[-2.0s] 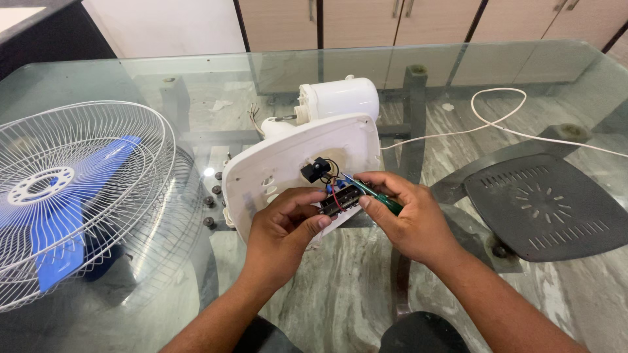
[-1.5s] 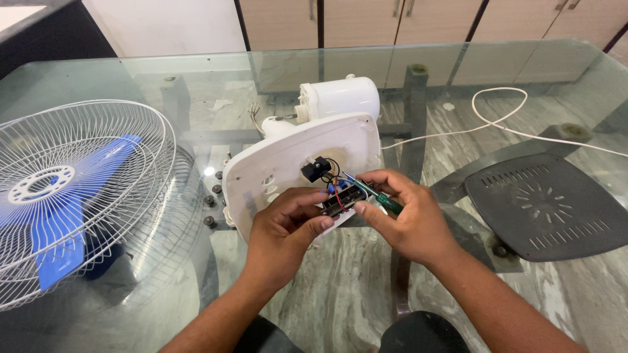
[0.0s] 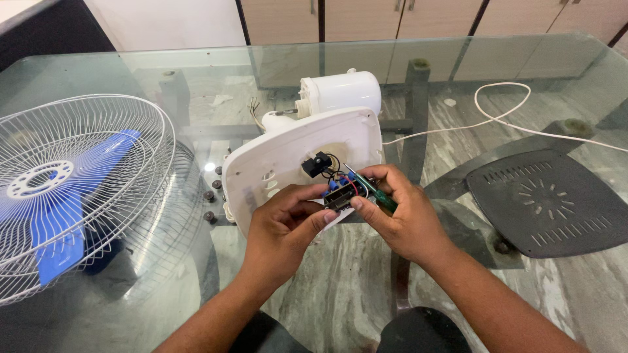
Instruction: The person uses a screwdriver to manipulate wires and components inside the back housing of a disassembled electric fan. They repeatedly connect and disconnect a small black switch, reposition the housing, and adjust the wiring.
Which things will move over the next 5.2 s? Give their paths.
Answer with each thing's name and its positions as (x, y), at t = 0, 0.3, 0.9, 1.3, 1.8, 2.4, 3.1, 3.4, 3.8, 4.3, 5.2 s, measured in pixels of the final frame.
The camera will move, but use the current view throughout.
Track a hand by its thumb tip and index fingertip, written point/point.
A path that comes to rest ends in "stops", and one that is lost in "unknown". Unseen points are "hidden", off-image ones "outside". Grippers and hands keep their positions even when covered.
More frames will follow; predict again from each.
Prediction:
green-handled screwdriver: (374, 191) (372, 194) (366, 197) (368, 196) (367, 198) (358, 207) (355, 209) (356, 210) (356, 210) (365, 200) (376, 194)
black switch assembly with blue buttons: (342, 195) (342, 197) (341, 199) (340, 200) (341, 201) (334, 208) (330, 210) (332, 212) (333, 210) (333, 207) (341, 200)
right hand: (355, 199)/(361, 177) (355, 200)/(360, 178) (351, 206)/(358, 181) (351, 207)/(357, 181) (351, 209)/(356, 182) (348, 214)/(350, 188) (343, 218)/(349, 190) (344, 219)/(355, 192) (345, 219)/(350, 188) (356, 205)/(350, 189) (363, 199)/(357, 189)

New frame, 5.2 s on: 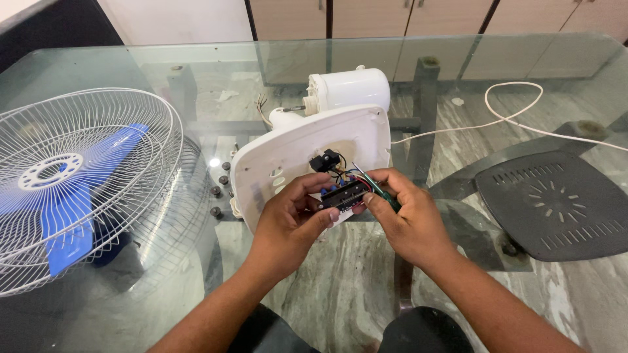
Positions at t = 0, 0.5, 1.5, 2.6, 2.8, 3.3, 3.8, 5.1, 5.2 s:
green-handled screwdriver: (380, 190) (376, 190) (376, 188) (379, 181) (381, 180) (381, 180) (385, 179) stops
left hand: (335, 213)/(330, 179) (334, 212)/(327, 179) (331, 212)/(323, 179) (329, 207)/(320, 176) (326, 205)/(319, 171) (325, 207)/(321, 179) (338, 219)/(329, 185) (338, 219)/(330, 180) (337, 219)/(329, 178)
right hand: (367, 195)/(361, 185) (366, 196)/(360, 183) (364, 194)/(359, 181) (367, 189)/(362, 174) (365, 184)/(362, 168) (365, 188)/(362, 174) (368, 189)/(366, 171) (369, 193)/(373, 176) (367, 192)/(372, 174)

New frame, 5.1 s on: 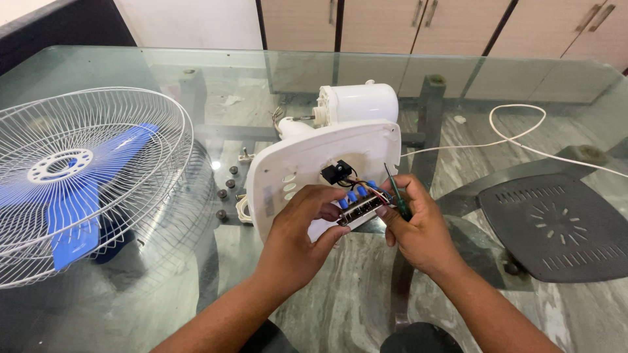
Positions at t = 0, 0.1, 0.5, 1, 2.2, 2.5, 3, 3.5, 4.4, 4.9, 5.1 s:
green-handled screwdriver: (397, 195) (398, 195) (395, 198) (386, 206) (381, 212) (392, 206) (382, 211) (403, 197) (385, 182) (375, 190) (379, 188)
black switch assembly with blue buttons: (362, 208) (364, 208) (360, 208) (354, 209) (344, 216) (348, 217) (347, 213) (368, 210) (379, 232) stops
left hand: (347, 232)/(342, 193) (347, 232)/(341, 191) (341, 232)/(343, 189) (330, 228)/(341, 193) (329, 233)/(345, 194) (349, 240)/(354, 199) (339, 230)/(339, 183) (358, 240)/(358, 197) (337, 204)/(330, 179) (341, 218)/(338, 180) (344, 219)/(335, 177)
right hand: (378, 207)/(382, 190) (377, 207)/(382, 189) (376, 210)/(380, 191) (369, 218)/(376, 195) (365, 229)/(371, 208) (372, 222)/(378, 201) (368, 227)/(375, 205) (392, 209)/(389, 193) (404, 193)/(395, 184) (374, 196)/(378, 181) (379, 196)/(382, 183)

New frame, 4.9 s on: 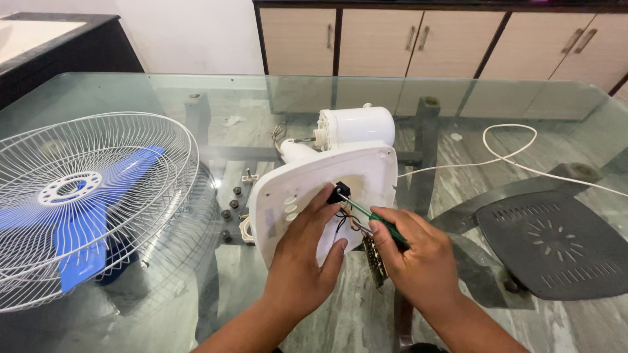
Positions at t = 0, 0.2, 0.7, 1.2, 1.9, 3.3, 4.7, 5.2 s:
white fan base housing with motor: (325, 190) (328, 190) (327, 193) (329, 191) (330, 197) (335, 196) (338, 196) (340, 197)
left hand: (342, 245)/(337, 208) (344, 247)/(335, 206) (345, 249)/(335, 201) (344, 253)/(336, 200) (343, 262)/(331, 205) (340, 181)/(334, 150) (313, 182)/(329, 161) (313, 184)/(332, 161)
right hand: (373, 223)/(377, 209) (378, 224)/(381, 210) (376, 226)/(380, 210) (374, 224)/(377, 212) (367, 225)/(374, 222) (368, 223)/(365, 208) (373, 225)/(372, 211) (375, 226)/(371, 210)

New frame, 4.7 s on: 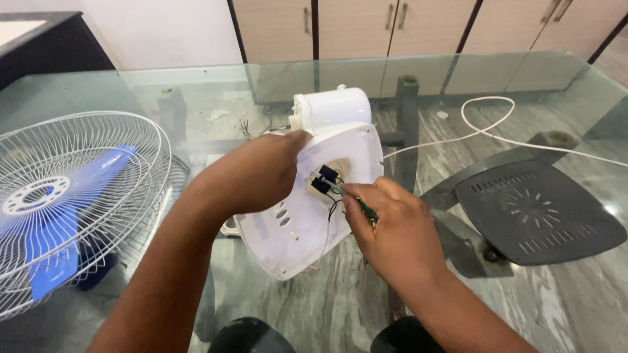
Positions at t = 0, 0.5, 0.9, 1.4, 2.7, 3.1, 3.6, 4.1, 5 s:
green-handled screwdriver: (357, 201) (358, 200) (355, 202) (343, 191) (357, 205) (353, 195) (360, 198) (357, 213) (358, 208)
right hand: (346, 202)/(346, 189) (349, 203)/(345, 188) (348, 201)/(350, 195) (346, 203)/(357, 210) (351, 218)/(359, 197) (359, 199)/(367, 190) (357, 204)/(359, 186) (355, 225)/(359, 209) (344, 217)/(359, 199)

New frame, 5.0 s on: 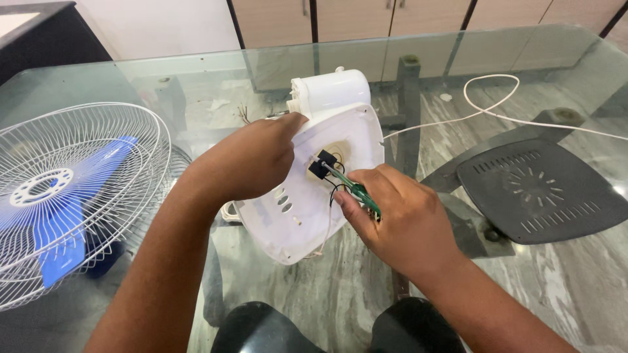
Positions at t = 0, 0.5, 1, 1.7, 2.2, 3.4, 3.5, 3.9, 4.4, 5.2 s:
green-handled screwdriver: (355, 188) (352, 187) (348, 181) (348, 179) (352, 178) (357, 188) (356, 185) (356, 187) (358, 189) (372, 182)
left hand: (281, 146)/(297, 121) (288, 161)/(321, 137) (302, 166)/(299, 169) (316, 166)/(312, 168) (315, 164)/(314, 167) (318, 162)/(316, 163) (316, 164)/(316, 162) (314, 163)/(316, 161) (315, 160)/(318, 158) (319, 160)/(326, 156)
right hand: (341, 197)/(355, 179) (348, 196)/(349, 187) (352, 194)/(343, 179) (355, 195)/(344, 180) (349, 190)/(348, 163) (349, 193)/(345, 173) (347, 194)/(347, 170) (349, 190)/(349, 176) (349, 194)/(352, 176) (359, 184)/(367, 173)

